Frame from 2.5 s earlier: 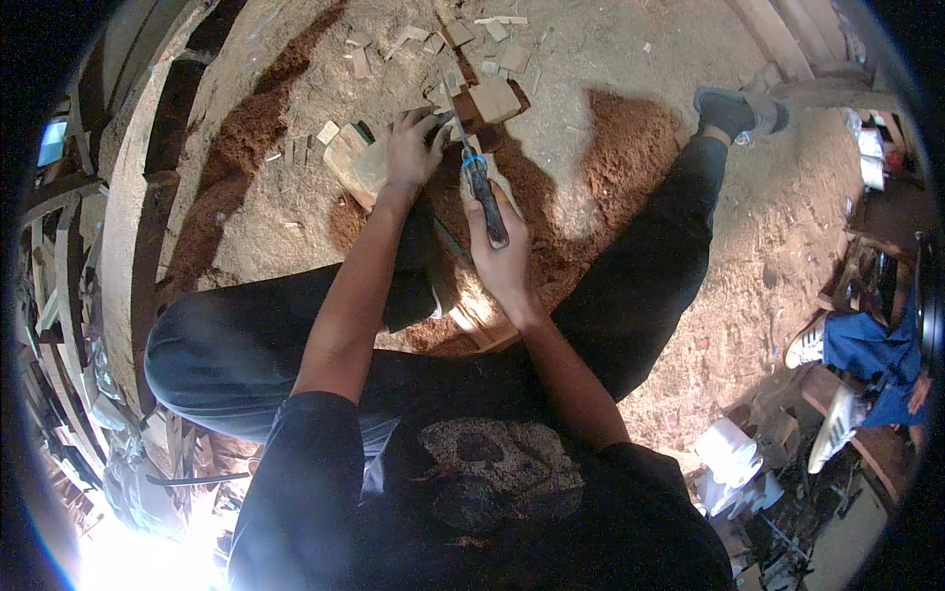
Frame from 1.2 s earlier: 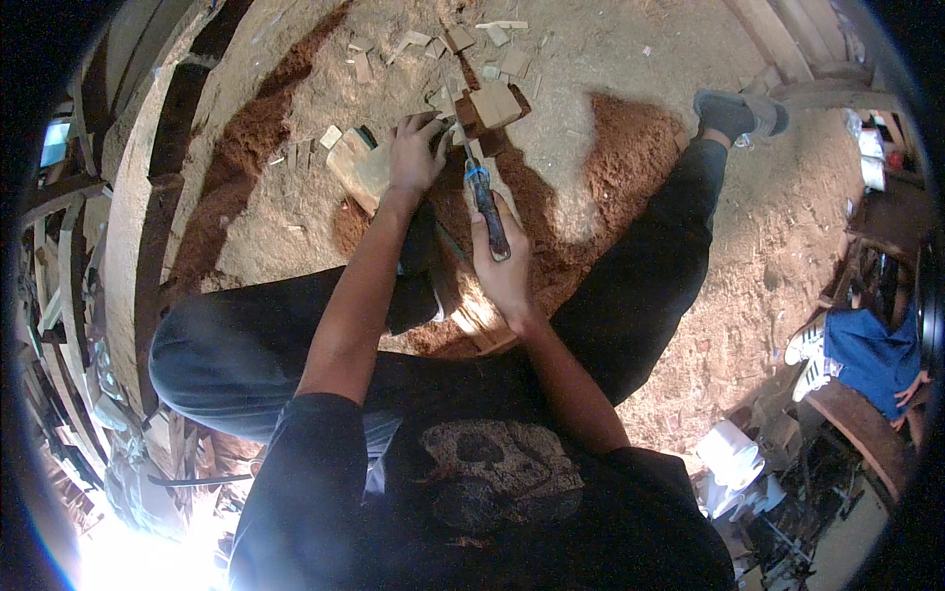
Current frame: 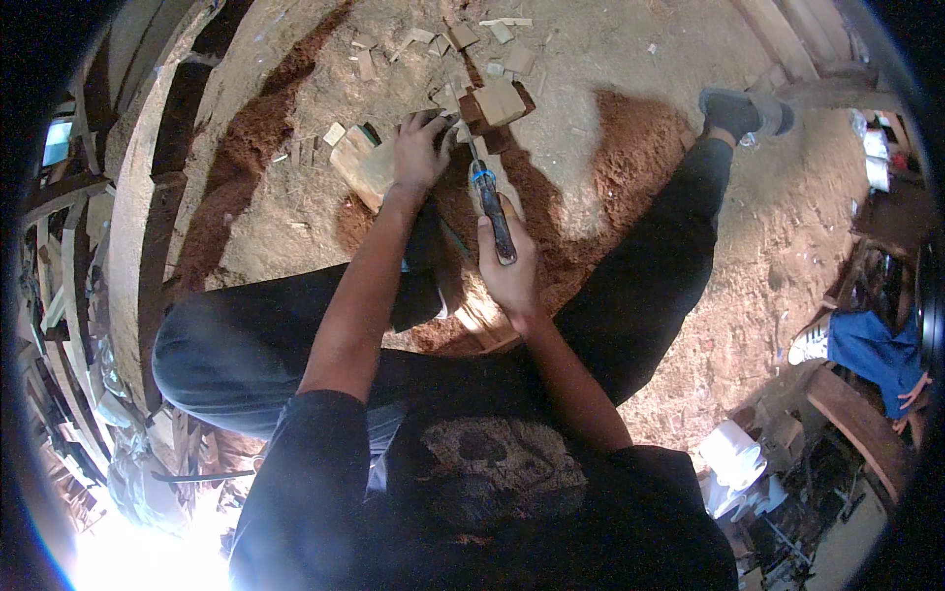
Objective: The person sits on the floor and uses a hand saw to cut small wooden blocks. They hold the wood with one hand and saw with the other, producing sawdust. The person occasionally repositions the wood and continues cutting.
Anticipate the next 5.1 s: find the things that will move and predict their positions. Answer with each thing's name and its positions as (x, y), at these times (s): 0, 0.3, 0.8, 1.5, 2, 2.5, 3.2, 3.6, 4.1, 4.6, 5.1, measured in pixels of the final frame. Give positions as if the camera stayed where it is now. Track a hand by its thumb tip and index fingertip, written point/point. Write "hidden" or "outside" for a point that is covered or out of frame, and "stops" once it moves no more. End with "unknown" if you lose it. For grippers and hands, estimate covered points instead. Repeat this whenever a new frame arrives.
hand saw with dark handle and blue band: (483, 176) (483, 181) (482, 162) (483, 159) (486, 173) (490, 171) (507, 203) (510, 212) (505, 200) (504, 209) (509, 212)
left hand: (450, 133)/(448, 119) (451, 132)/(447, 120) (452, 132)/(448, 118) (437, 95)/(429, 113) (447, 104)/(439, 104) (459, 130)/(447, 106) stops
right hand: (480, 218)/(495, 189) (482, 218)/(495, 195) (482, 204)/(490, 183) (478, 201)/(486, 186) (491, 218)/(490, 216) (489, 217)/(497, 206) (512, 249)/(516, 244) (517, 254)/(521, 240) (511, 253)/(516, 232) (509, 253)/(515, 222) (514, 264)/(518, 247)

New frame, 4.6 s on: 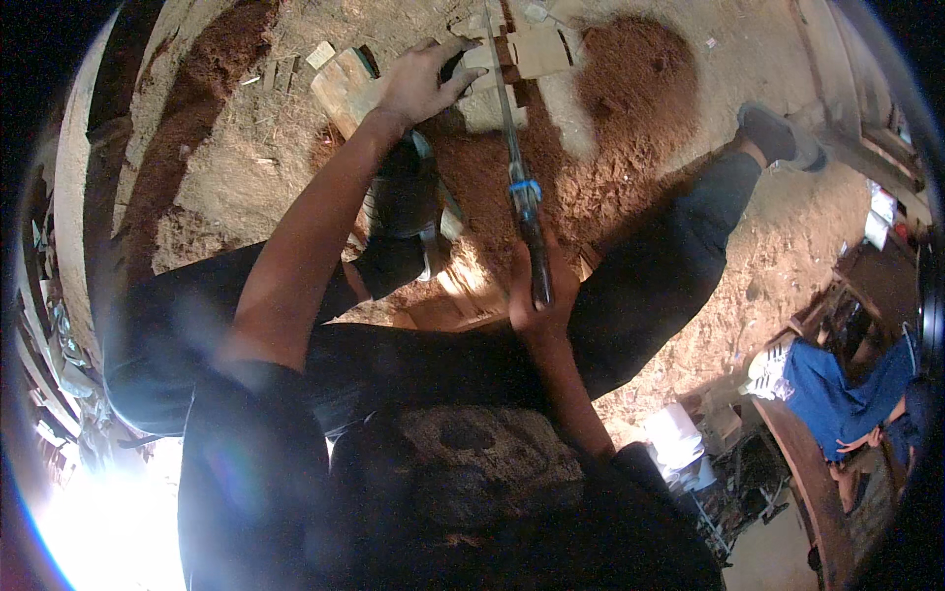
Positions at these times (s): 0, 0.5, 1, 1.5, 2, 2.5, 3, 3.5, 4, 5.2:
hand saw with dark handle and blue band: (523, 188) (525, 187) (514, 161) (526, 190) (513, 130) (514, 112) (523, 170) (523, 112) (517, 119) (515, 148)
right hand: (519, 240)/(533, 206) (521, 250)/(527, 230) (508, 225)/(523, 192) (516, 237)/(532, 208) (507, 194)/(513, 182) (501, 170)/(504, 166) (515, 215)/(519, 210) (523, 162)/(521, 172) (516, 174)/(516, 169) (507, 187)/(517, 165)

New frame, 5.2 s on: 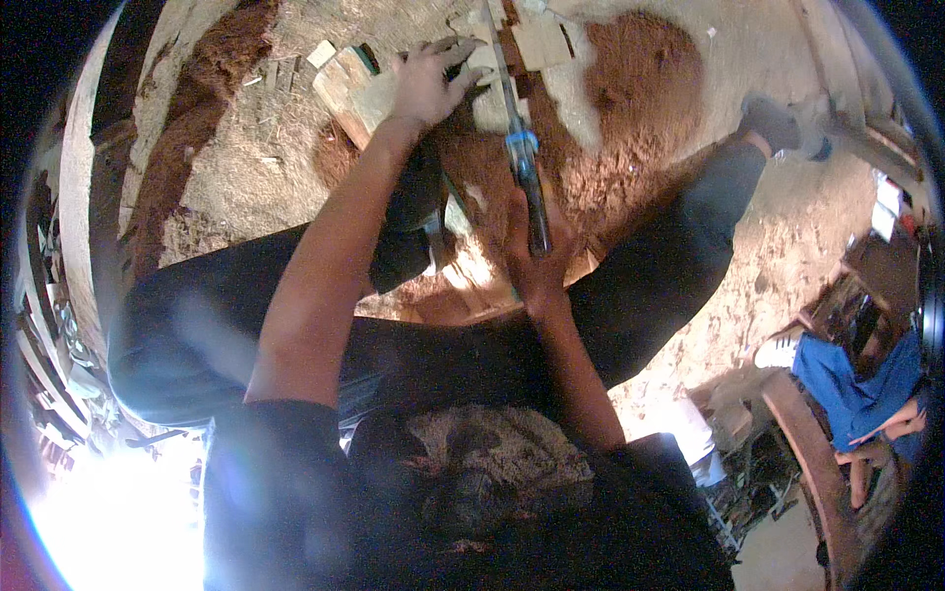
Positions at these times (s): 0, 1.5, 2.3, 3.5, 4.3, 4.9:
hand saw with dark handle and blue band: (520, 140) (569, 78) (530, 92) (513, 116) (527, 104) (528, 149)
left hand: (481, 72)/(474, 42) (483, 62)/(477, 34) (453, 16)/(439, 31) (453, 40)/(444, 44) (480, 32)/(469, 19) (485, 68)/(479, 39)
right hand: (513, 179)/(522, 157) (579, 129)/(566, 145) (534, 138)/(524, 133) (512, 166)/(527, 137) (521, 156)/(521, 146) (523, 188)/(527, 168)

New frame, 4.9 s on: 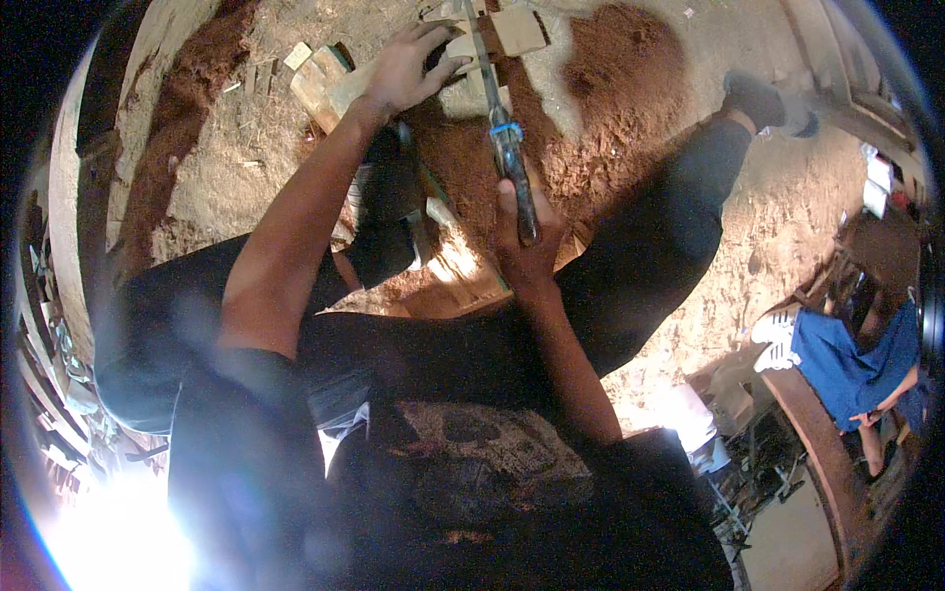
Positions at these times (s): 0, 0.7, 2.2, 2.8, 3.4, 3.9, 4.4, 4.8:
hand saw with dark handle and blue band: (505, 131) (500, 110) (510, 158) (508, 123) (510, 201) (512, 101) (507, 56) (499, 18)
left hand: (460, 56)/(453, 28) (460, 65)/(457, 30) (467, 63)/(463, 34) (461, 57)/(458, 28) (467, 48)/(457, 21) (469, 46)/(465, 18) (476, 55)/(473, 24) (474, 53)/(472, 21)
right hand: (502, 170)/(505, 151) (494, 143)/(493, 143) (503, 196)/(503, 187) (496, 183)/(499, 174) (507, 255)/(509, 250) (507, 149)/(507, 150) (519, 93)/(516, 107) (510, 65)/(507, 74)

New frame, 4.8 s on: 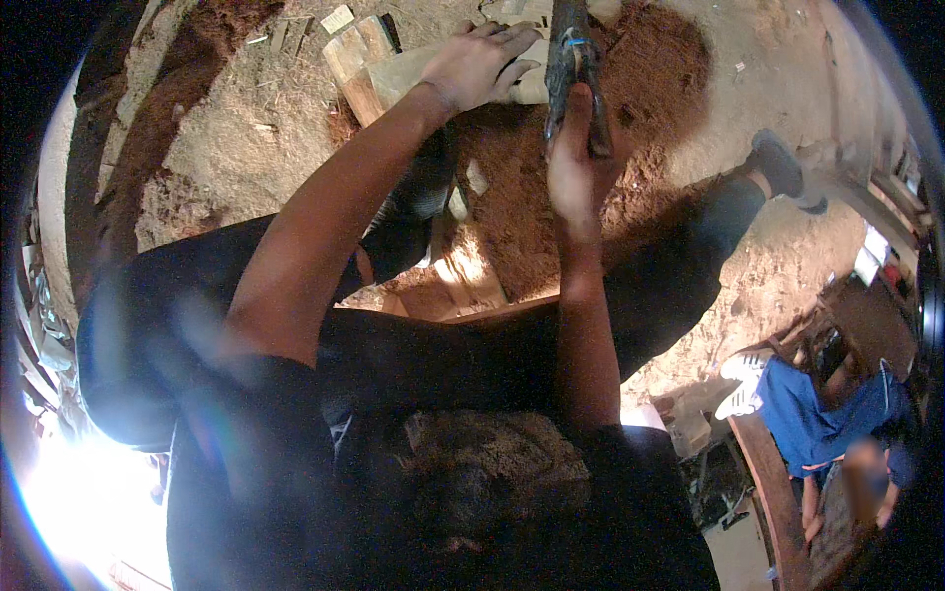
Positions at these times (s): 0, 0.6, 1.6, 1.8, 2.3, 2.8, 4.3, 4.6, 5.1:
hand saw with dark handle and blue band: (573, 44) (550, 122) (565, 92) (556, 70) (575, 92) (557, 131) (556, 113) (558, 145) (541, 90)
left hand: (528, 65)/(534, 32) (522, 66)/(527, 34) (537, 69)/(543, 35) (530, 64)/(534, 31) (535, 69)/(540, 38) (524, 66)/(528, 33) (526, 61)/(532, 28) (522, 59)/(529, 27) (518, 52)/(520, 17)
right hand: (573, 99)/(563, 103) (531, 162)/(536, 151) (549, 145)/(547, 152) (544, 138)/(548, 149) (547, 145)/(547, 147) (546, 159)/(537, 159) (542, 157)/(539, 157) (539, 175)/(533, 183) (515, 149)/(532, 130)

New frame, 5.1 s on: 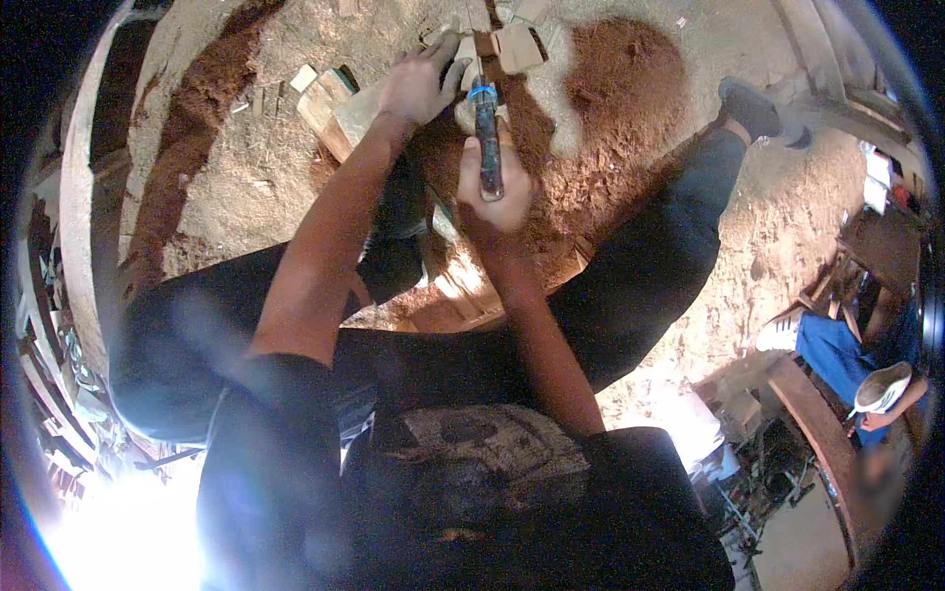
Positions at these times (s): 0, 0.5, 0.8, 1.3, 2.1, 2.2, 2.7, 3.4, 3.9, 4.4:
hand saw with dark handle and blue band: (483, 93) (490, 124) (481, 126) (490, 132) (502, 77) (509, 96) (504, 82) (509, 90) (503, 107) (495, 50)
left hand: (465, 68)/(459, 36) (448, 27)/(432, 43) (443, 32)/(427, 47) (435, 35)/(427, 51) (459, 35)/(454, 45) (461, 35)/(456, 45) (459, 33)/(445, 31) (482, 79)/(476, 50) stops
right hand: (472, 150)/(487, 131) (477, 174)/(481, 164) (475, 178)/(483, 163) (475, 193)/(493, 165) (510, 124)/(499, 142) (508, 147)/(499, 163) (501, 131)/(502, 136) (510, 136)/(508, 154) (510, 136)/(507, 156) (499, 114)/(497, 121)

